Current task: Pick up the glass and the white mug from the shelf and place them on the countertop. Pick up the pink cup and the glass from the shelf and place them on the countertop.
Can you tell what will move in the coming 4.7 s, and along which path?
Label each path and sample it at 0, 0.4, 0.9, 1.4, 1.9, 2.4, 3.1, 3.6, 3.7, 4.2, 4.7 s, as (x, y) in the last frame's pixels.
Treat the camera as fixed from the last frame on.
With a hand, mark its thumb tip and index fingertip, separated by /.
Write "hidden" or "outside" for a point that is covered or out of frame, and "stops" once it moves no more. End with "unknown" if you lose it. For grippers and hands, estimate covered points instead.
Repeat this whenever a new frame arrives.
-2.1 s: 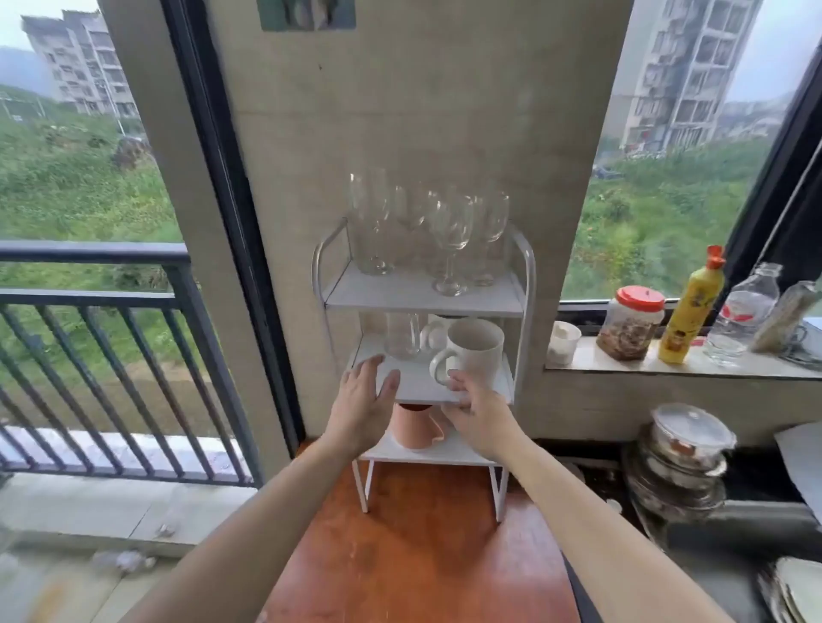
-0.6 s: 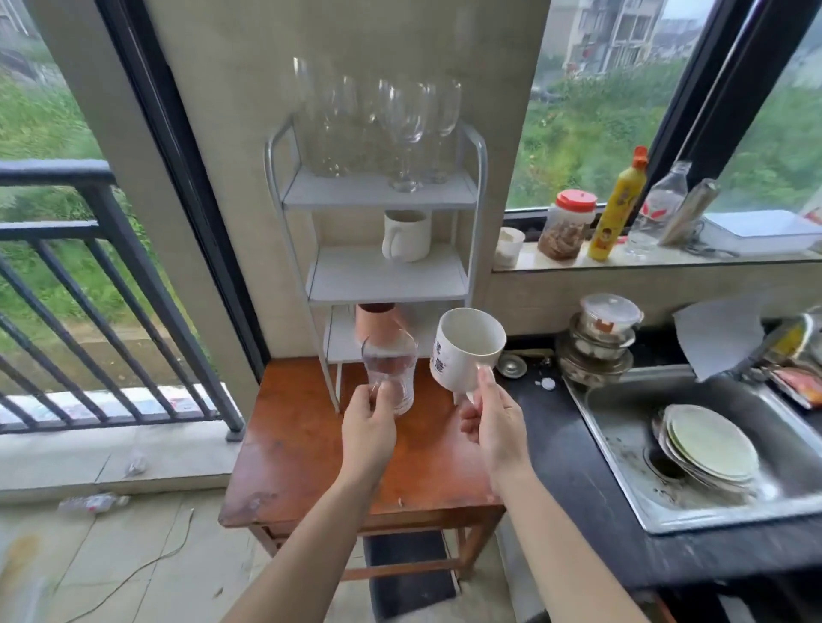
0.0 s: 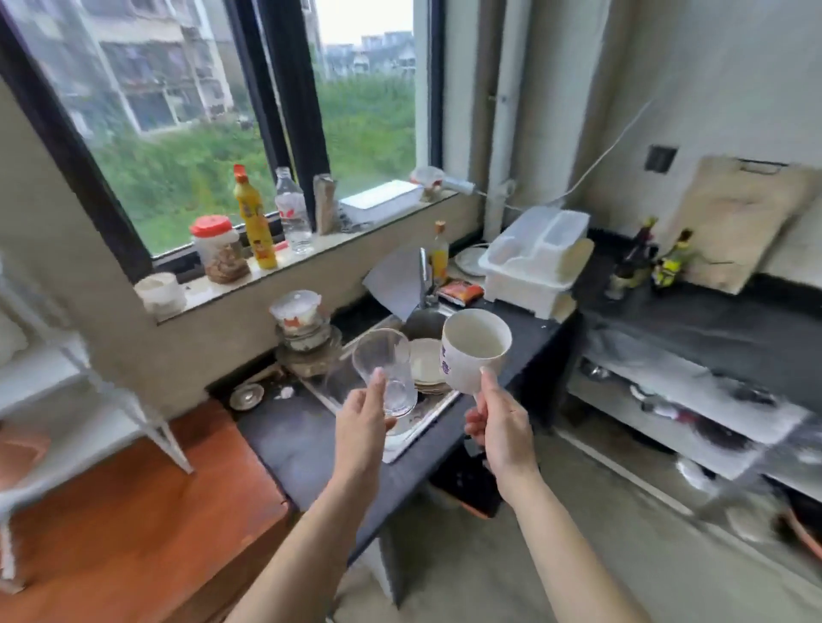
tall clear glass mug: (385, 370) (644, 321) (801, 287) outside outside outside outside outside outside outside outside
white mug with purple print: (474, 351) (740, 317) outside outside outside outside outside outside outside outside hidden
left hand: (383, 374)/(389, 404) (649, 315)/(649, 345) (815, 275)/(802, 302) outside outside outside outside outside outside outside outside
right hand: (485, 372)/(475, 407) (750, 339)/(739, 375) outside outside outside outside outside outside outside outside outside

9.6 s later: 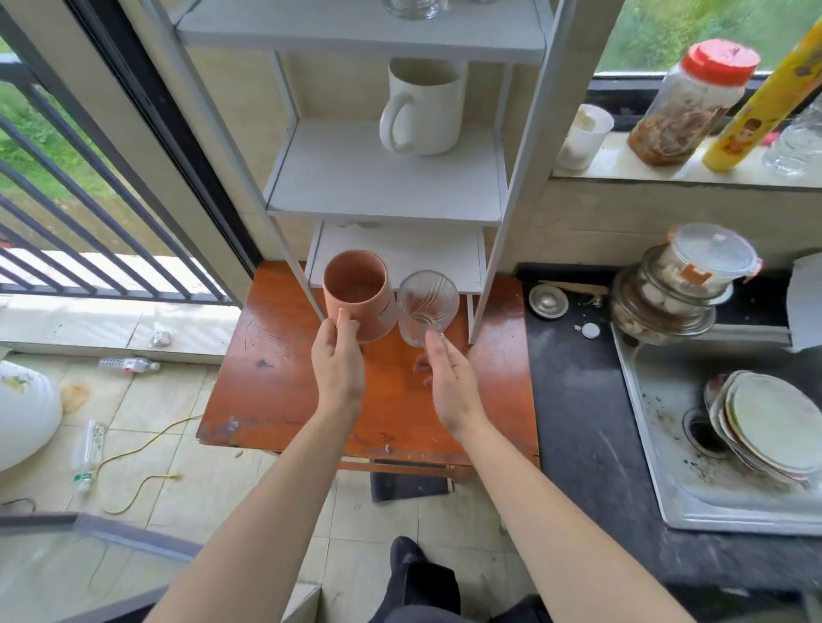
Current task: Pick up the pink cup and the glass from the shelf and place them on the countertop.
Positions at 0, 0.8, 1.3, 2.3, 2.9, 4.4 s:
pink cup: (358, 294) outside outside hidden hidden hidden
ribbed glass cup: (428, 308) outside outside hidden hidden hidden
left hand: (348, 314)/(360, 336) outside outside unknown
right hand: (431, 331)/(410, 346) outside outside unknown

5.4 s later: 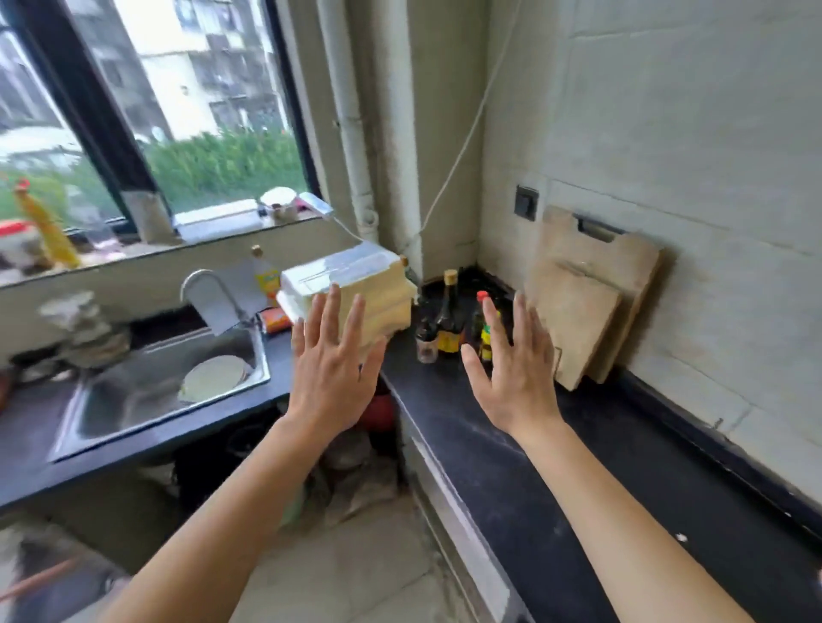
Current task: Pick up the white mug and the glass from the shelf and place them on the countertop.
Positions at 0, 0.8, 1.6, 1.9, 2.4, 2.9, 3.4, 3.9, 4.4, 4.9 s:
left hand: (380, 344)/(358, 305) outside outside outside outside outside outside outside outside outside
right hand: (469, 348)/(490, 301) outside outside outside outside outside outside outside outside outside

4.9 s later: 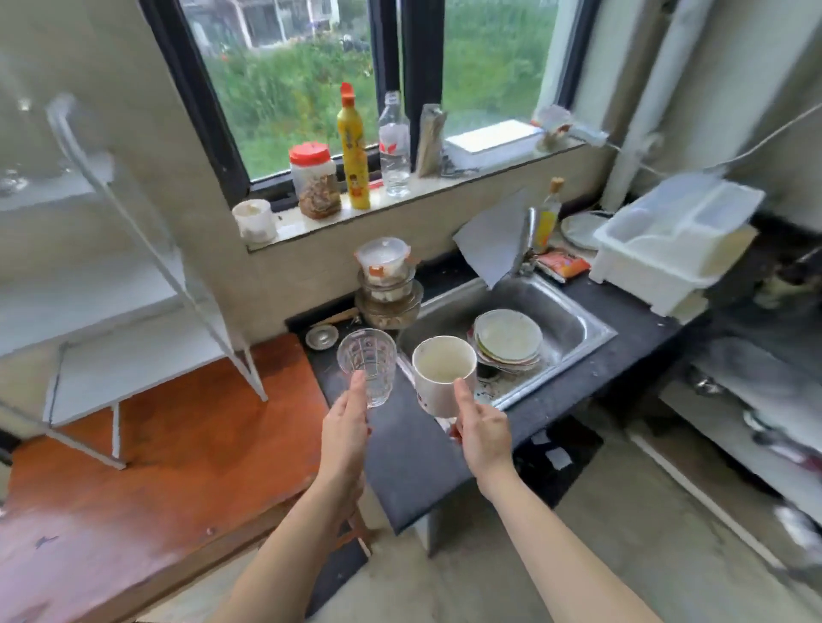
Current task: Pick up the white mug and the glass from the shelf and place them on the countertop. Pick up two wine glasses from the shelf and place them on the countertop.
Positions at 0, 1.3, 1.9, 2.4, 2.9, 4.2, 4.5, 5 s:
cream-white mug: (444, 375) outside outside outside outside outside outside hidden
grid-patterned glass cup: (367, 366) outside outside outside outside outside outside hidden
left hand: (361, 370)/(379, 401) outside outside outside outside outside outside outside
right hand: (458, 379)/(453, 431) outside outside outside outside outside outside outside

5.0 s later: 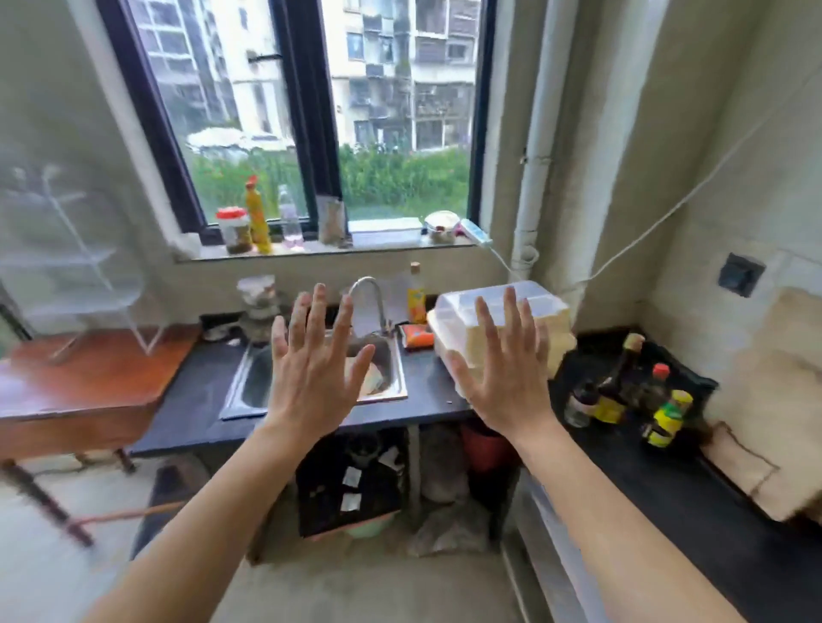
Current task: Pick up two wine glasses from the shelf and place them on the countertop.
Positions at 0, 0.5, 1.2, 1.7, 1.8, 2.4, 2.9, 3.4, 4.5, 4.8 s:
clear wine glass: hidden (14, 169) (14, 169) (14, 169) (14, 169) (14, 169) outside outside (253, 319) (371, 358)
clear wine glass with sticker: hidden hidden (45, 167) (45, 167) (45, 167) (45, 167) (24, 162) outside (303, 383) (448, 464)
left hand: (368, 352)/(344, 306) (91, 340)/(55, 311) outside outside outside (8, 161)/outside outside outside (229, 309)/(263, 287) (361, 357)/(390, 329)
right hand: (455, 352)/(483, 301) (176, 328)/(187, 282) outside outside outside (18, 152)/(29, 134) outside/(12, 143) outside (265, 356)/(307, 336) (414, 423)/(464, 413)

